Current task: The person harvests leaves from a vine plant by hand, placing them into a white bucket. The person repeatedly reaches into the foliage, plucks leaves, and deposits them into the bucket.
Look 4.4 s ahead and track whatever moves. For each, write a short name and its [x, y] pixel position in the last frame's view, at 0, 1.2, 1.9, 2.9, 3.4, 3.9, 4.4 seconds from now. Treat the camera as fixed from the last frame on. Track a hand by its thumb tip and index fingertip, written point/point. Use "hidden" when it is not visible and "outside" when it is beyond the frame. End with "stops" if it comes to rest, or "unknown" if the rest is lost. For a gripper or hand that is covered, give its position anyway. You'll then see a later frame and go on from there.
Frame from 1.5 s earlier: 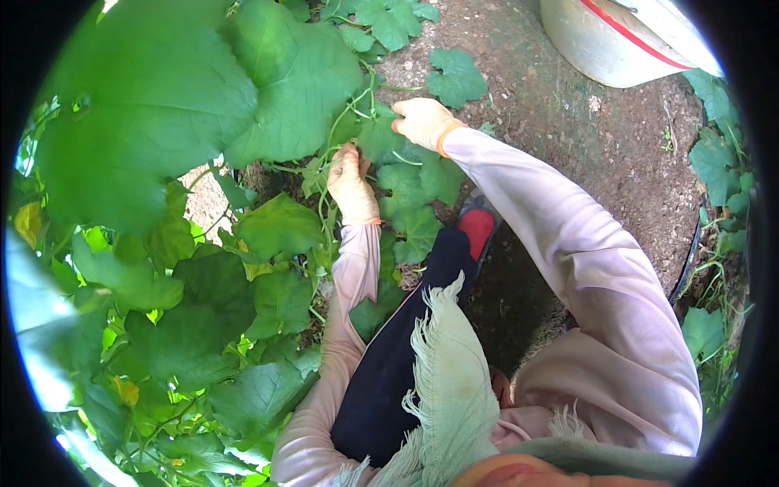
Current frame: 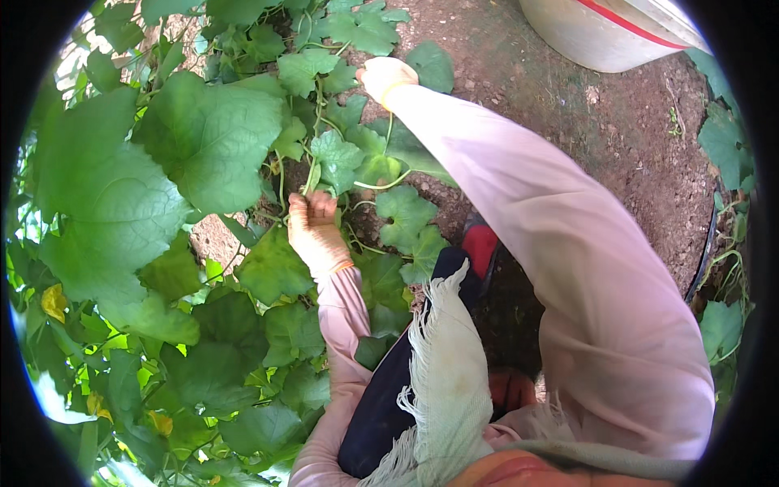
trailing green vine stem: [312, 177] [273, 187] [303, 185] [301, 127] [274, 96] [288, 90] [284, 97]
bunch of green vine leaves: [426, 73] [412, 133] [406, 159] [386, 128] [371, 136] [379, 128] [381, 95]
left hand: [291, 201]/[305, 198] [243, 214]/[252, 210] [283, 200]/[295, 193] [282, 149]/[295, 147] [262, 90]/[265, 89] [268, 96]/[275, 95] [249, 105]/[257, 98]
right hand: [357, 82]/[365, 85] [379, 149]/[386, 140] [349, 161]/[346, 156] [315, 87]/[292, 83] [292, 90]/[268, 88] [315, 66]/[323, 63] [320, 64]/[332, 62]

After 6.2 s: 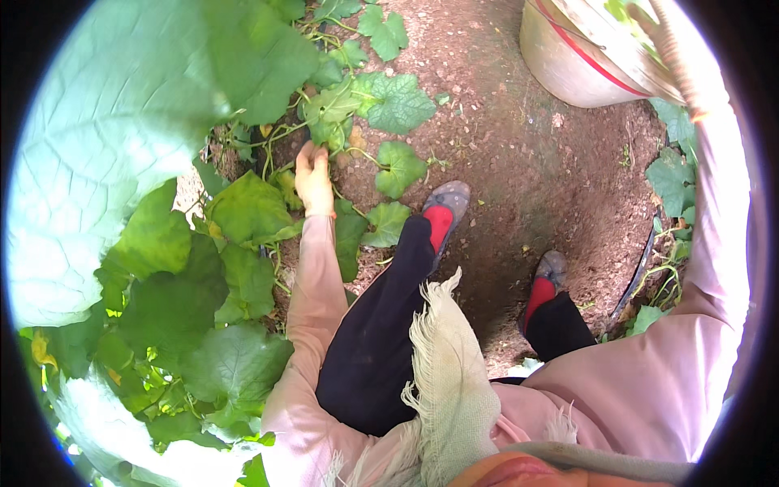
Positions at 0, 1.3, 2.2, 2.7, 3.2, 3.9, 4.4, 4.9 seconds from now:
trailing green vine stem: [304, 131] [326, 134] [303, 145] [300, 145] [288, 136] [291, 129] [266, 128] [274, 127]
handful of lobed green leaves: [399, 168] [399, 168] [399, 168] [364, 158] [352, 152] [349, 137] [355, 109] [346, 164]
left hand: [321, 150]/[312, 142] [341, 140]/[328, 137] [310, 144]/[292, 149] [315, 157]/[290, 162] [290, 132]/[292, 138] [300, 116]/[274, 115] [260, 104]/[261, 106] [273, 89]/[277, 92]
right hand: [648, 13]/outside [335, 111]/[327, 110] [320, 159]/[307, 151] [301, 160]/[288, 157] [303, 128]/[313, 116] [295, 122]/[300, 117] [328, 81]/[331, 78] [276, 127]/[290, 132]

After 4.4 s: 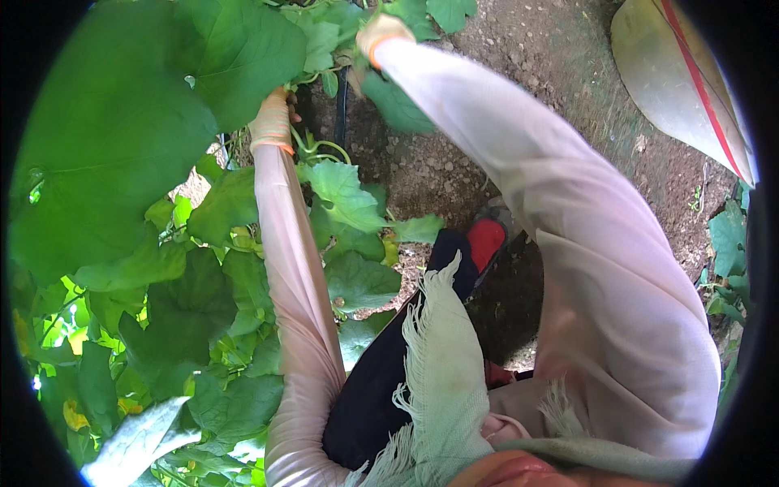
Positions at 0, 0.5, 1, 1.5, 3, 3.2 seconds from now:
trailing green vine stem: [295, 110] [304, 106] [298, 118] [313, 127] [389, 160] [391, 163]
handful of lobed green leaves: [397, 103] [382, 179] [380, 143] [431, 138] [447, 169] [434, 190]
left hand: [285, 83]/[288, 83] [299, 68]/[304, 69] [291, 82]/[295, 82] [295, 104]/[302, 100] [395, 208]/[395, 200] [394, 210]/[396, 202]
right hand: [369, 51]/[373, 47] [309, 103]/[327, 106] [345, 92]/[342, 79] [367, 111]/[376, 104] [413, 138]/[407, 134] [410, 148]/[409, 144]

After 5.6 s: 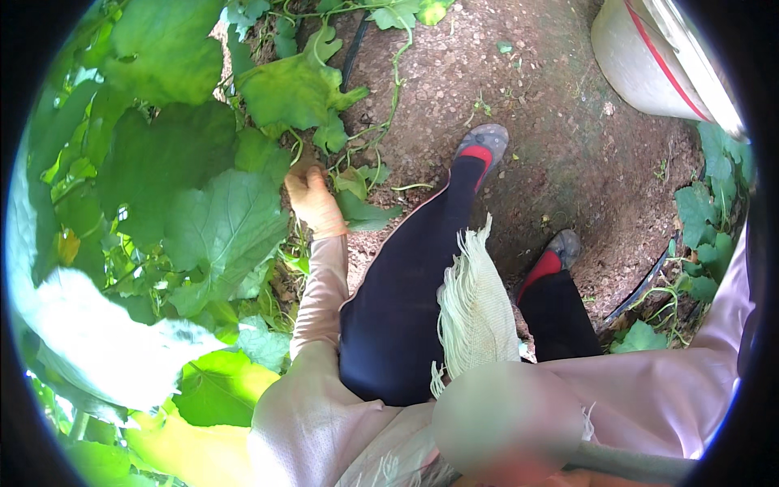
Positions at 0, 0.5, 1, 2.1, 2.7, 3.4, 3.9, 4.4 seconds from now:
green vine leaf: hidden [342, 203] [342, 203] [342, 203] [355, 201] [374, 200] [389, 233] [419, 220]
left hand: [318, 168]/[314, 162] [445, 205]/[452, 189] [456, 187]/[445, 177] [457, 229]/[451, 222] [366, 257]/[364, 240] [391, 244]/[384, 239] [388, 265]/[387, 259] [447, 279]/[430, 257]

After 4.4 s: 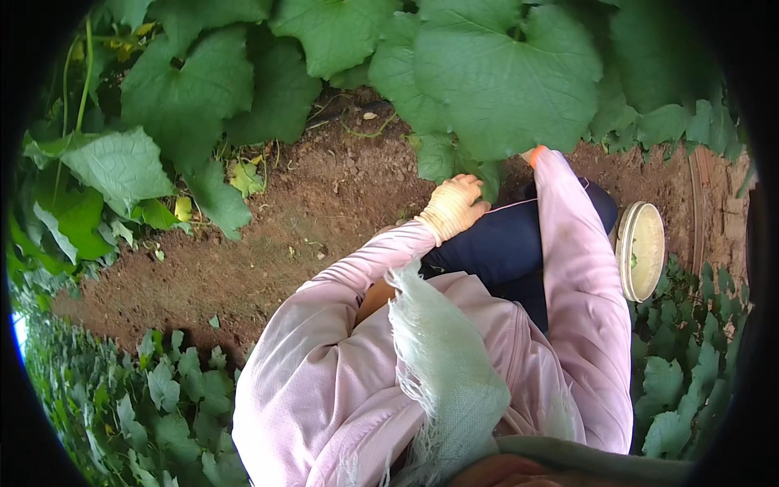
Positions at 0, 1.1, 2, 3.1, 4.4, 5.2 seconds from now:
trailing green vine stem: hidden [471, 151] [470, 169] [473, 137] [461, 138] [475, 136]
green vine leaf: [477, 174] [478, 240] [626, 245] stops
bright green vine leaf: [436, 156] [436, 156] [436, 156] [436, 156] [523, 195] [520, 185]
left hand: [482, 207]/[474, 192] [478, 131]/[481, 130] [473, 152]/[475, 153] [490, 140]/[490, 147] [485, 132]/[481, 132] [477, 99]/[479, 103]
right hand: [501, 126]/[499, 116] [500, 158]/[502, 156] [618, 180]/[624, 169] [503, 134]/[503, 135] [472, 144]/[473, 146] [460, 161]/[468, 149]

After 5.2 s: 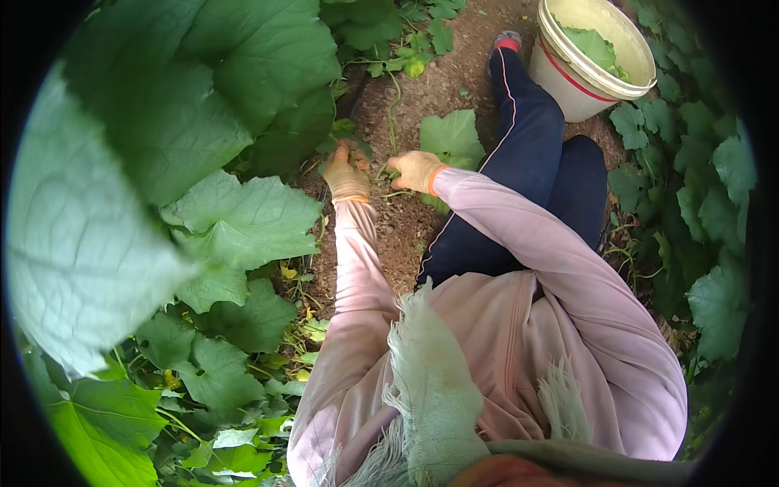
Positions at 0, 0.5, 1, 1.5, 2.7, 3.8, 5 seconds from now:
white bucket with red stripe: [590, 58] [590, 58] [590, 58] [590, 58] [590, 58] [588, 54] outside
bright green vine leaf: [453, 138] [402, 114] [603, 47] [624, 68] [624, 68] [603, 48] outside
left hand: [340, 142]/[345, 142] [366, 180]/[359, 173] [389, 181]/[377, 174] [319, 231]/[311, 225] [380, 174]/[365, 164] [468, 63]/[463, 44] [412, 50]/[406, 49]
right hand: [394, 186]/[391, 166] [428, 62]/[436, 56] [606, 9]/outside [420, 202]/[414, 197] [314, 190]/[284, 162] [623, 83]/[616, 88] [547, 15]/[567, 15]

